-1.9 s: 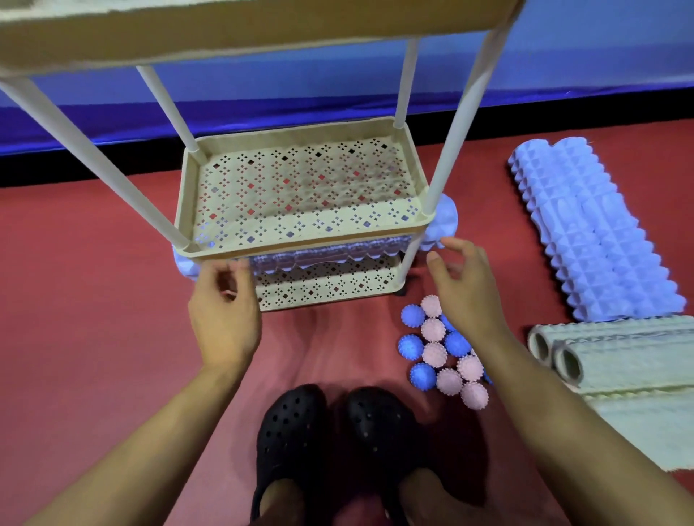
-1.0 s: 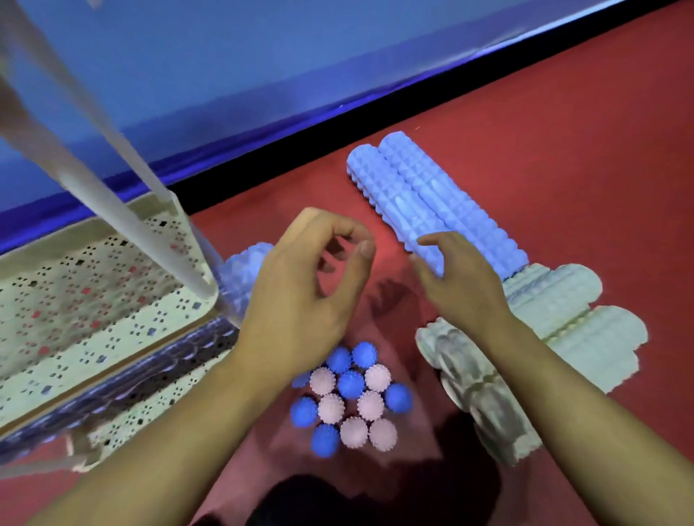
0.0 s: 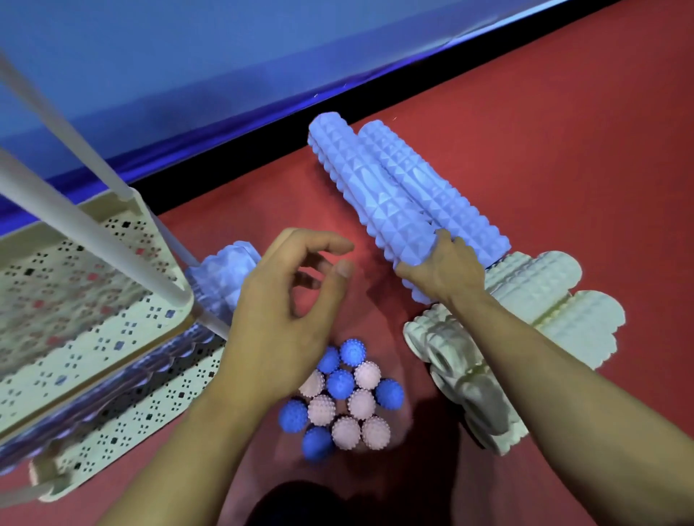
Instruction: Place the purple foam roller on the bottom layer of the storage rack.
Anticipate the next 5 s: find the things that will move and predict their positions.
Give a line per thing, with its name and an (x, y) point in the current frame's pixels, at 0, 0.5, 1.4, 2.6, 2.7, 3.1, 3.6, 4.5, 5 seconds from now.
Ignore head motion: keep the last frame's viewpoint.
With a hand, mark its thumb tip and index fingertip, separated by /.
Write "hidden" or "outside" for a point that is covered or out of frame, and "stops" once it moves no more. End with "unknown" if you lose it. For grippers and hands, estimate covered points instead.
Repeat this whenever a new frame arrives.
purple foam roller: (374, 197) outside hidden outside outside (108, 387) (15, 339) outside outside
left hand: (347, 263)/(355, 251) (396, 286)/(395, 218) unknown
right hand: (397, 265)/(436, 242) (466, 309)/(501, 224) unknown

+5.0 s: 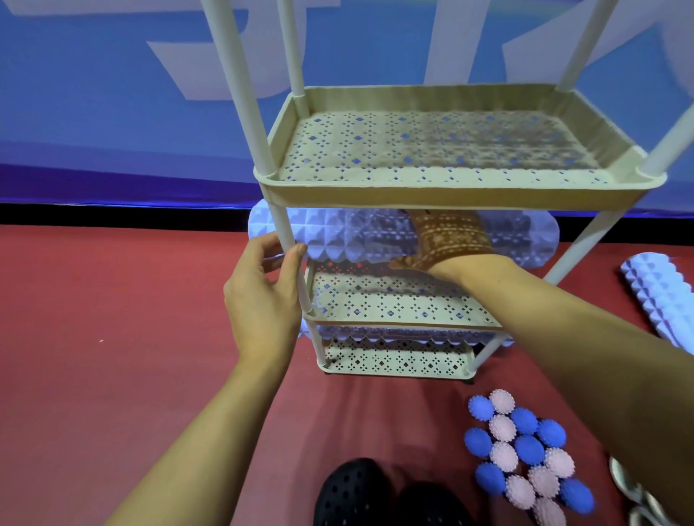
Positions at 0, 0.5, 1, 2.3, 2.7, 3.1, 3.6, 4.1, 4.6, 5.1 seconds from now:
purple foam roller: (400, 239) (409, 235) (437, 242) stops
purple foam roller: (667, 304) (667, 304) (667, 304) (667, 304) outside (685, 341) outside outside hidden outside
left hand: (300, 245)/(292, 241) (303, 248)/(274, 239) (419, 316)/(418, 280) outside outside outside/(690, 341) outside outside unknown

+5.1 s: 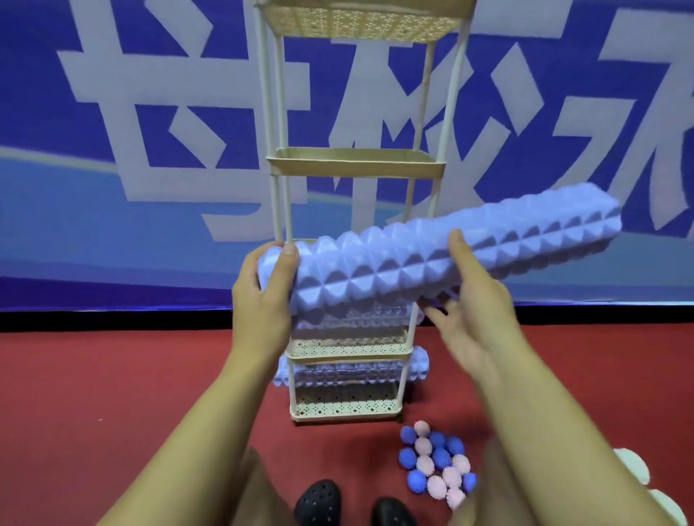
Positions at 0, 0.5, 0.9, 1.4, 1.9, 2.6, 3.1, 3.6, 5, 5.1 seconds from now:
purple foam roller: (445, 252) (375, 287) (371, 304) (392, 327) (395, 323) (344, 310) (325, 307) (334, 305) (347, 312) (347, 312)
left hand: (289, 247)/(293, 246) (256, 272)/(262, 276) (264, 271)/(269, 279) (283, 292)/(282, 287) (295, 301)/(285, 285) (313, 308)/(299, 283) (319, 308)/(299, 270) (315, 313)/(299, 271) (333, 280)/(327, 249) (340, 281)/(336, 248)
right hand: (445, 235)/(440, 250) (398, 273)/(480, 246) (365, 329)/(363, 278) (383, 346)/(384, 306) (373, 335)/(386, 298) (321, 316)/(342, 301) (314, 309)/(325, 305) (334, 306)/(344, 302) (384, 288)/(388, 273) (397, 292)/(402, 273)

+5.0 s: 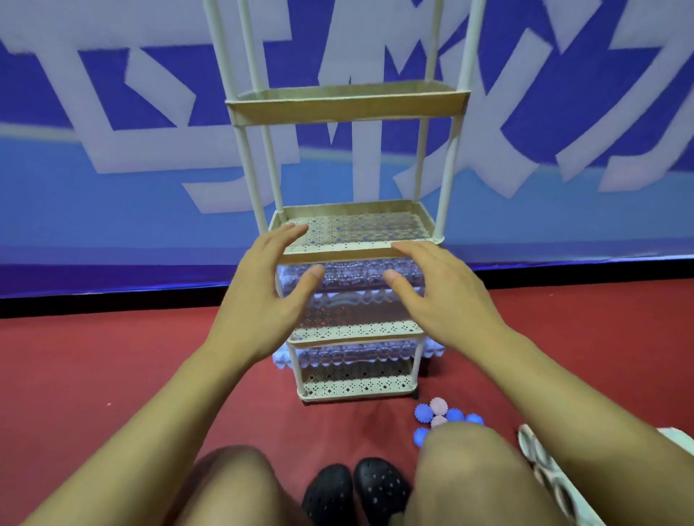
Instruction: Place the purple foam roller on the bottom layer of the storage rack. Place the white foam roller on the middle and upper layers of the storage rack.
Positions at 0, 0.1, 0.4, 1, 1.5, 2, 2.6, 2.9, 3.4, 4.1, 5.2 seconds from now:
white foam roller: hidden hidden (575, 443) (575, 443) (575, 443) (599, 453) (610, 452) (622, 396) (657, 252) (526, 181) (366, 199)
left hand: (317, 266)/(308, 224) (323, 270)/(316, 223) (407, 288)/(396, 227) outside/(674, 329) outside (679, 416)/(669, 382) (656, 379)/(652, 345) (666, 358)/(663, 324) (651, 260)/(624, 199) (367, 115)/(356, 123) (310, 207)/(308, 193)
right hand: (387, 270)/(393, 248) (404, 278)/(411, 249) (486, 299)/(488, 258) outside outside (599, 465)/(592, 430) (592, 455)/(583, 413) (600, 401)/(605, 364) (625, 283)/(652, 213) (439, 262)/(464, 102) (355, 222)/(372, 176)

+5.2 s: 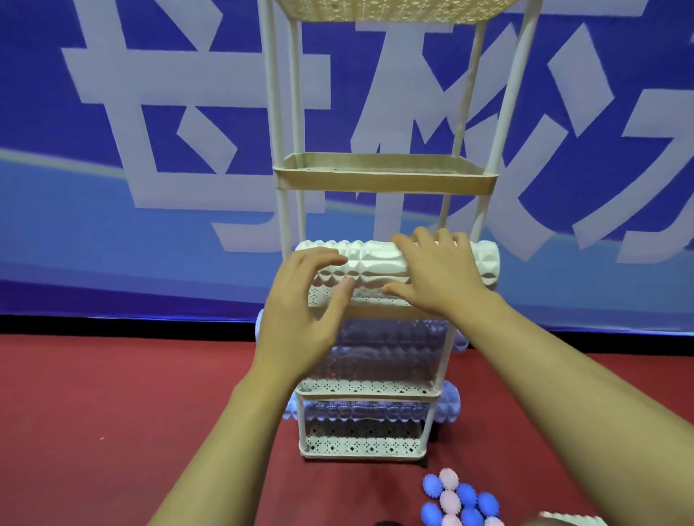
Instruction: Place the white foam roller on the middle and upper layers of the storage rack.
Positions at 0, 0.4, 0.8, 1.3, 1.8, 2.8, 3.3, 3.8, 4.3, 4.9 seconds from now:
white foam roller: (393, 264) (377, 262) (371, 264) (372, 262) (362, 257) stops
white foam roller: outside outside outside outside outside outside outside outside outside (673, 330)
left hand: (346, 277)/(345, 263) (352, 280)/(351, 262) (348, 279)/(348, 264) (356, 282)/(356, 265) (452, 322)/(452, 298) outside outside outside outside (645, 324)/(635, 284)
right hand: (380, 284)/(399, 241) (362, 279)/(376, 240) (366, 279)/(373, 246) (384, 269)/(383, 244) (460, 319)/(459, 292) outside outside outside outside (660, 370)/(668, 355)

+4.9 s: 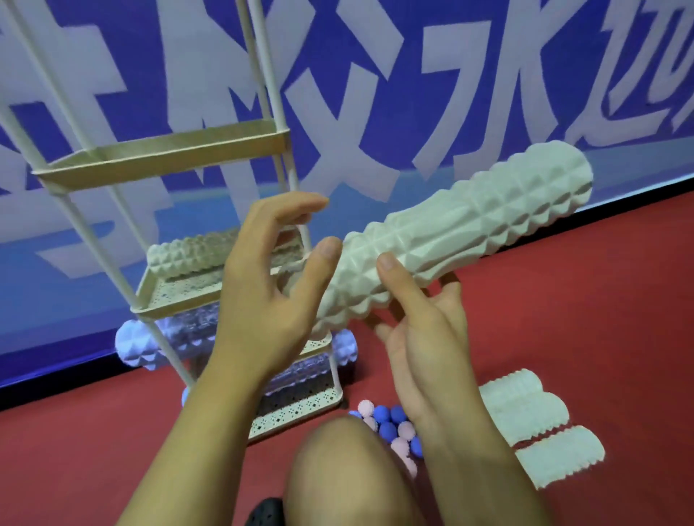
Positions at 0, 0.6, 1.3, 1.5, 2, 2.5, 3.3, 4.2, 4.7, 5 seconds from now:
white foam roller: (439, 230) (292, 219) (208, 231) (229, 252) (233, 255) (249, 249) (234, 260) (210, 266) stops
left hand: (329, 235)/(323, 204) (16, 243)/(75, 250) (39, 234)/(66, 249) (68, 240)/(88, 247) (95, 256)/(102, 244) (112, 275)/(106, 256) (129, 283)/(120, 257) (150, 283)/(142, 257) (202, 306)/(205, 266) (400, 354)/(394, 297)
right hand: (375, 267)/(398, 252) (141, 272)/(185, 242) (172, 264)/(188, 189) (197, 284)/(180, 225) (207, 280)/(195, 232) (206, 277)/(194, 227) (208, 282)/(214, 248) (197, 257)/(194, 230) (273, 304)/(268, 266) (425, 344)/(419, 298)

